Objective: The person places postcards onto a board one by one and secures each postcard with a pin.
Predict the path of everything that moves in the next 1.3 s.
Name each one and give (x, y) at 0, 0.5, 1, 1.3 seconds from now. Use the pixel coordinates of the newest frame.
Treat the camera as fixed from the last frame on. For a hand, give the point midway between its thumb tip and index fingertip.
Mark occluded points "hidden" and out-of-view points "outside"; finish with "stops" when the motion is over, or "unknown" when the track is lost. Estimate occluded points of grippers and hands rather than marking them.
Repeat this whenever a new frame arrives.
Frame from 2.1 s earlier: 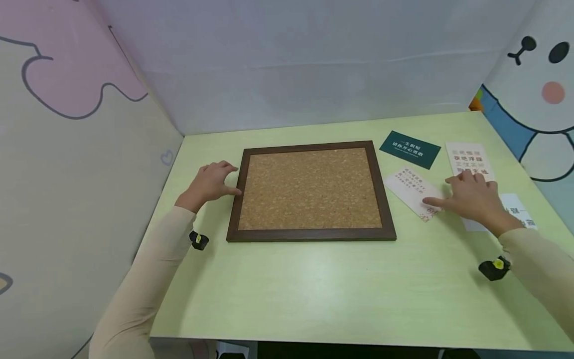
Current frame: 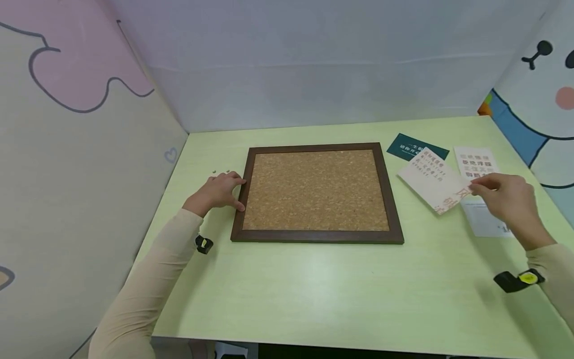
white postcard with red text and patterned edge: (434, 181) (425, 158) (395, 152) hidden
right hand: (471, 184) (462, 156) (426, 145) unknown

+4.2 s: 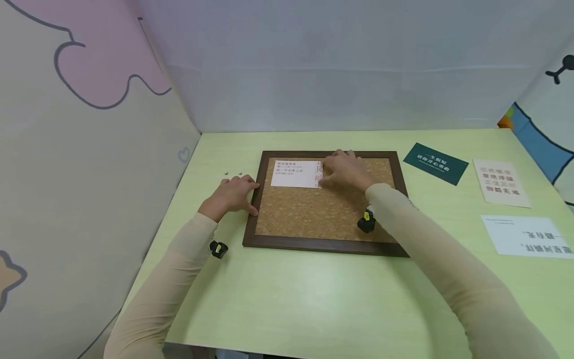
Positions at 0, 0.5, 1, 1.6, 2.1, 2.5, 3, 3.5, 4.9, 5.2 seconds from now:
small metal pin: hidden hidden (227, 185) (227, 185) (225, 186) (225, 186) (224, 186) (226, 187) (237, 171) (250, 168)
left hand: (257, 199) (253, 195) (221, 183) (223, 184) (220, 185) (221, 187) (220, 186) (222, 187) (233, 170) (246, 168)

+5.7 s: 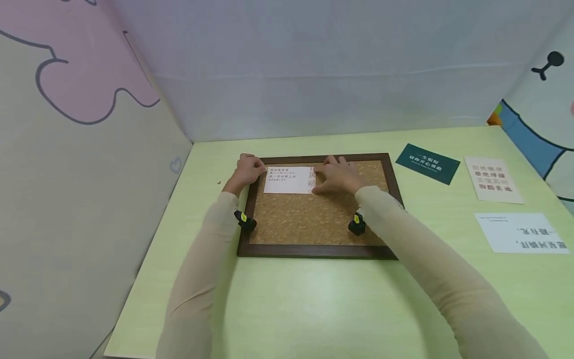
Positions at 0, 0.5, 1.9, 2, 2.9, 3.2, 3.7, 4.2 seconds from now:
right hand: (311, 180) (310, 179) (311, 179) (311, 179) (312, 177) (319, 176) (343, 167) (385, 154)

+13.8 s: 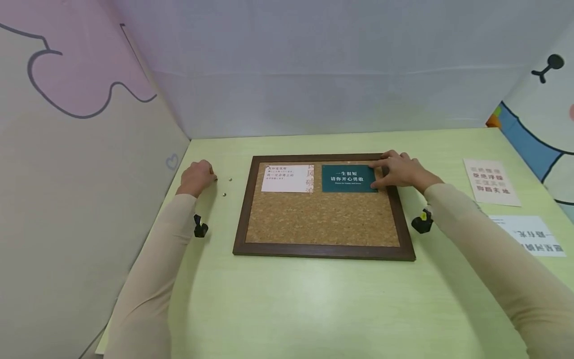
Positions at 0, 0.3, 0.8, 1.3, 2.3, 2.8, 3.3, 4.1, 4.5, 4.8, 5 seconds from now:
small metal pin: (216, 179) (216, 180) (217, 181) (217, 181) (221, 180) (217, 175) (220, 167) (234, 163) (254, 158) (269, 156) (278, 154)
left hand: (212, 178) (210, 178) (210, 181) (211, 182) (215, 179) (214, 176) (215, 168) (231, 163) (251, 158) (266, 155) (275, 154)

